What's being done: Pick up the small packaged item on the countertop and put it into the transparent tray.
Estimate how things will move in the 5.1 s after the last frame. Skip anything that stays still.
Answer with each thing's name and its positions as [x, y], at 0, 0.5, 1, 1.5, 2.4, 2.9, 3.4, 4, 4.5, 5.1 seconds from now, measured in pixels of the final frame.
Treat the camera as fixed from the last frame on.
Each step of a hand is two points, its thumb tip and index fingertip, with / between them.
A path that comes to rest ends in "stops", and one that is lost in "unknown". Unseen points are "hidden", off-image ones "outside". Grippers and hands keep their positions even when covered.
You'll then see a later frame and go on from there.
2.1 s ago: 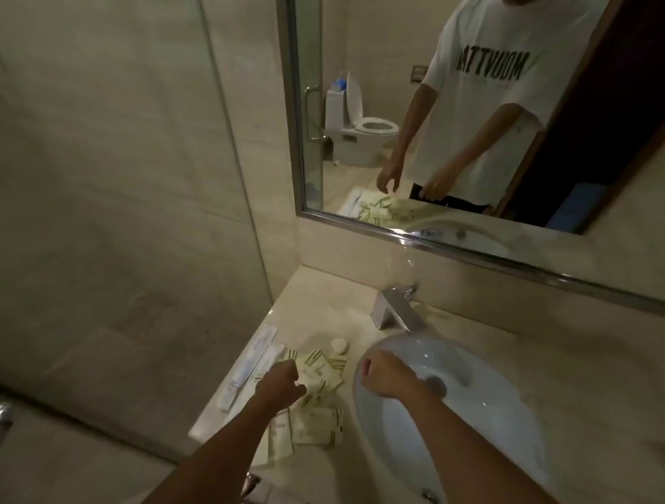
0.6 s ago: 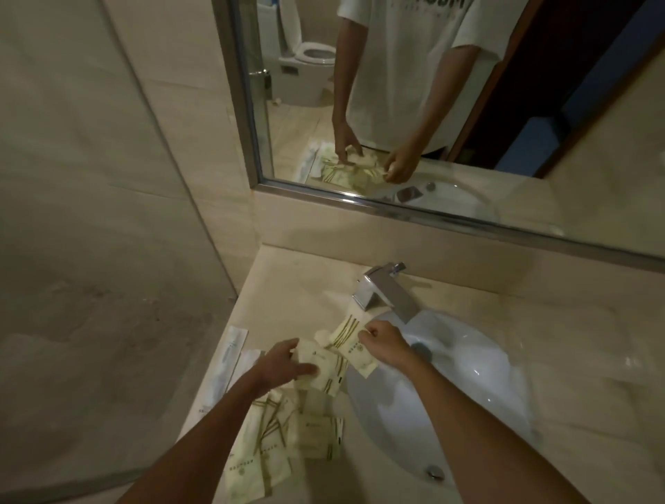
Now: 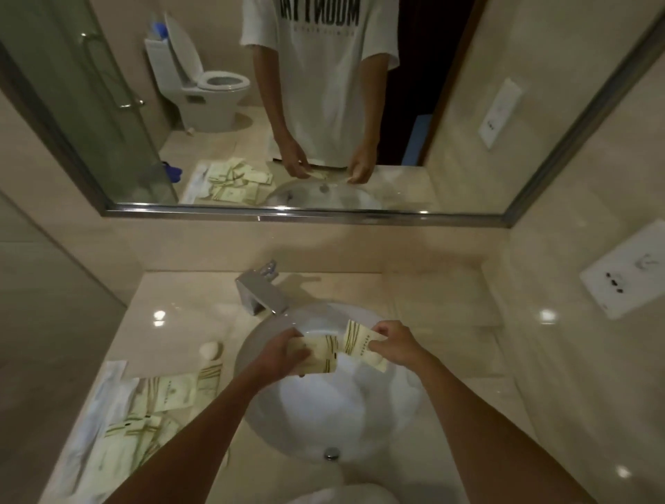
cream striped square sachet: [315, 354] [381, 351] [414, 341] [445, 348] [446, 367] [440, 369] stops
cream striped square sachet: [366, 345] [444, 352] [437, 362] [452, 369] hidden hidden hidden hidden hidden hidden
cream striped square sachet: hidden hidden hidden hidden hidden hidden hidden hidden [151, 436] [138, 442]
left hand: [309, 352]/[303, 347] [372, 353]/[368, 348] [403, 346]/[403, 343] [421, 369]/[434, 353] [428, 374]/[433, 355] [417, 372]/[416, 353] [334, 343]/[332, 341] [201, 398]/[202, 393] [152, 448]/[128, 420] [149, 453]/[117, 424]
right hand: [371, 345]/[369, 342] [452, 351]/[443, 349] [442, 365]/[436, 360] [469, 346]/[463, 341] [480, 349]/[476, 348] [468, 336]/[462, 336] [395, 330]/[394, 331] [271, 364]/[271, 364] [214, 430]/[211, 418] [210, 458]/[201, 433]

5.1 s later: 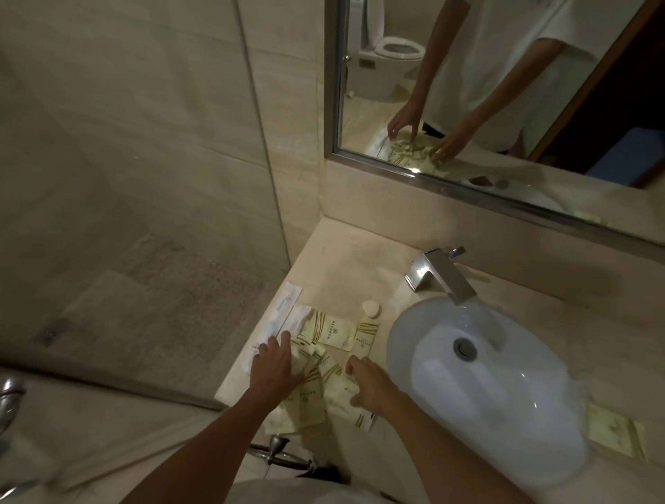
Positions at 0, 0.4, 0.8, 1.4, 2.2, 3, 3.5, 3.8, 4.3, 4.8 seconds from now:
cream striped square sachet: [300, 358] [329, 340] [416, 347] [534, 367] [621, 398] [646, 414] [664, 417] outside outside outside
cream striped square sachet: [348, 400] [377, 388] [480, 391] [625, 418] outside outside outside outside hidden hidden
left hand: [308, 372]/[288, 336] [330, 367]/[317, 338] [406, 357]/[407, 345] [515, 364]/[520, 357] [605, 387]/[599, 384] [616, 401]/[631, 403] [637, 415]/[643, 398] outside outside [659, 441]/outside
right hand: [353, 401]/[349, 375] [375, 388]/[372, 374] [473, 389]/[472, 376] [608, 418]/[622, 421] outside outside outside outside outside outside

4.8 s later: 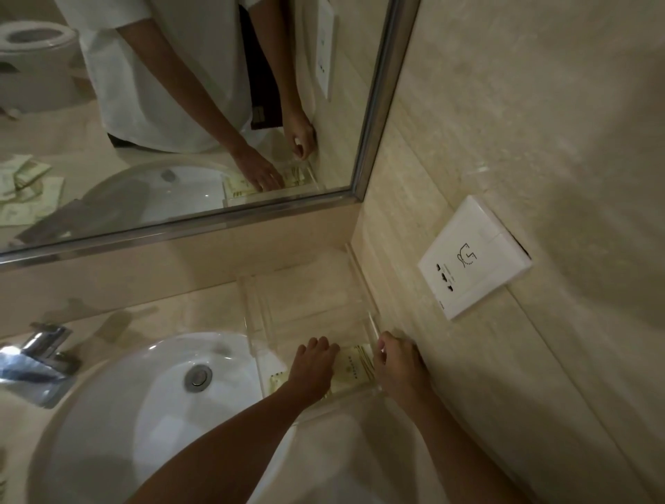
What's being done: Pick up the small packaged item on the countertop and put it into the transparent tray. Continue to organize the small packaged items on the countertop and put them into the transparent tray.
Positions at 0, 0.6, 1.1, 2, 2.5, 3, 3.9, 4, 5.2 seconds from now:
left hand: [331, 366]/[336, 344] [269, 359]/[277, 353] [89, 476]/[97, 467] outside outside outside outside outside outside
right hand: [381, 349]/[379, 350] [334, 353]/[337, 352] [180, 431]/[187, 431] outside outside outside outside outside outside

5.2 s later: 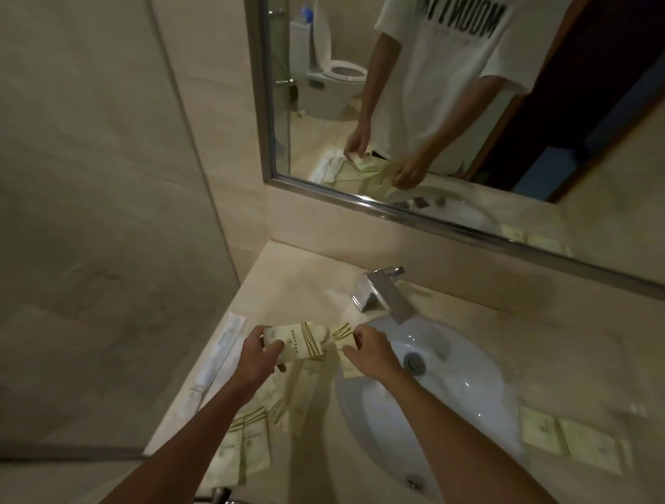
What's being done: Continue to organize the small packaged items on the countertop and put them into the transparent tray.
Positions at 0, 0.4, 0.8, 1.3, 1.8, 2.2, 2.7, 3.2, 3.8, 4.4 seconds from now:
cream striped square sachet: [294, 342] [398, 365] [468, 381] [503, 394] [509, 401] [509, 400] [550, 433] [553, 441] stops
cream striped square sachet: [349, 350] [465, 386] [553, 405] [569, 434] [561, 436] [558, 439] [570, 457] hidden hidden hidden
left hand: [278, 345]/[279, 338] [390, 364]/[389, 356] [461, 378]/[461, 371] [497, 391]/[498, 387] [507, 396]/[504, 384] [512, 398]/[506, 385] [541, 423]/[549, 414] [549, 438]/[544, 414] [560, 453]/[558, 413] [457, 390]/[455, 376]
right hand: [343, 347]/[354, 346] [466, 385]/[465, 383] [566, 414]/[562, 413] [585, 429]/[566, 413] [566, 428]/[553, 407] [567, 431]/[556, 411] [632, 436]/[626, 425] [627, 441]/[622, 431] [619, 436]/[612, 429] [532, 396]/[521, 397]

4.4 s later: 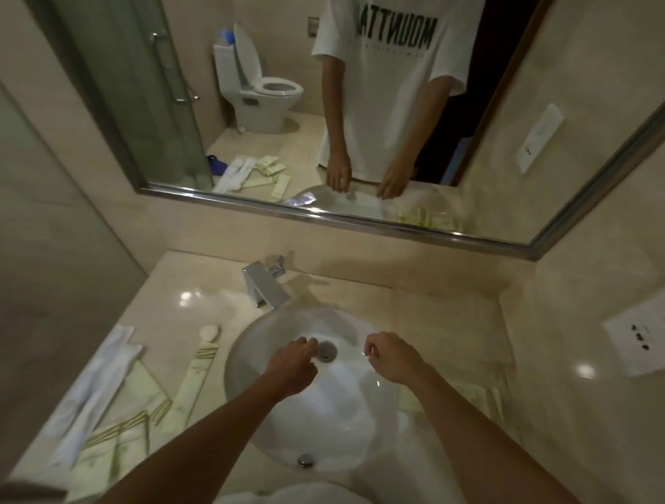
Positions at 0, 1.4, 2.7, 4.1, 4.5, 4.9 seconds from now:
cream striped rectangular packet: [93, 464] [73, 470] [36, 432] [321, 358] [388, 355] [415, 353]
cream striped rectangular packet: [132, 445] [132, 445] [137, 433] [386, 372] [457, 386] [459, 395]
left hand: [312, 361]/[314, 349] [105, 459]/[75, 447] [70, 418]/[74, 411] [323, 352]/[323, 343] [382, 352]/[374, 345] [404, 353]/[397, 346]
right hand: [375, 353]/[368, 356] [144, 404]/[136, 418] [127, 442]/[136, 417] [386, 369]/[391, 354] [471, 380]/[464, 369] [475, 389]/[468, 377]

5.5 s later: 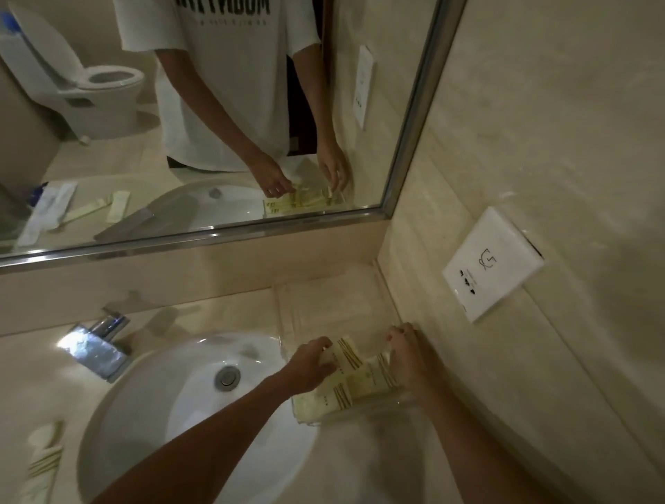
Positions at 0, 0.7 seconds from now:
cream striped rectangular packet: [342, 358] [369, 370]
left hand: [333, 362]/[332, 347] [355, 366]/[361, 347]

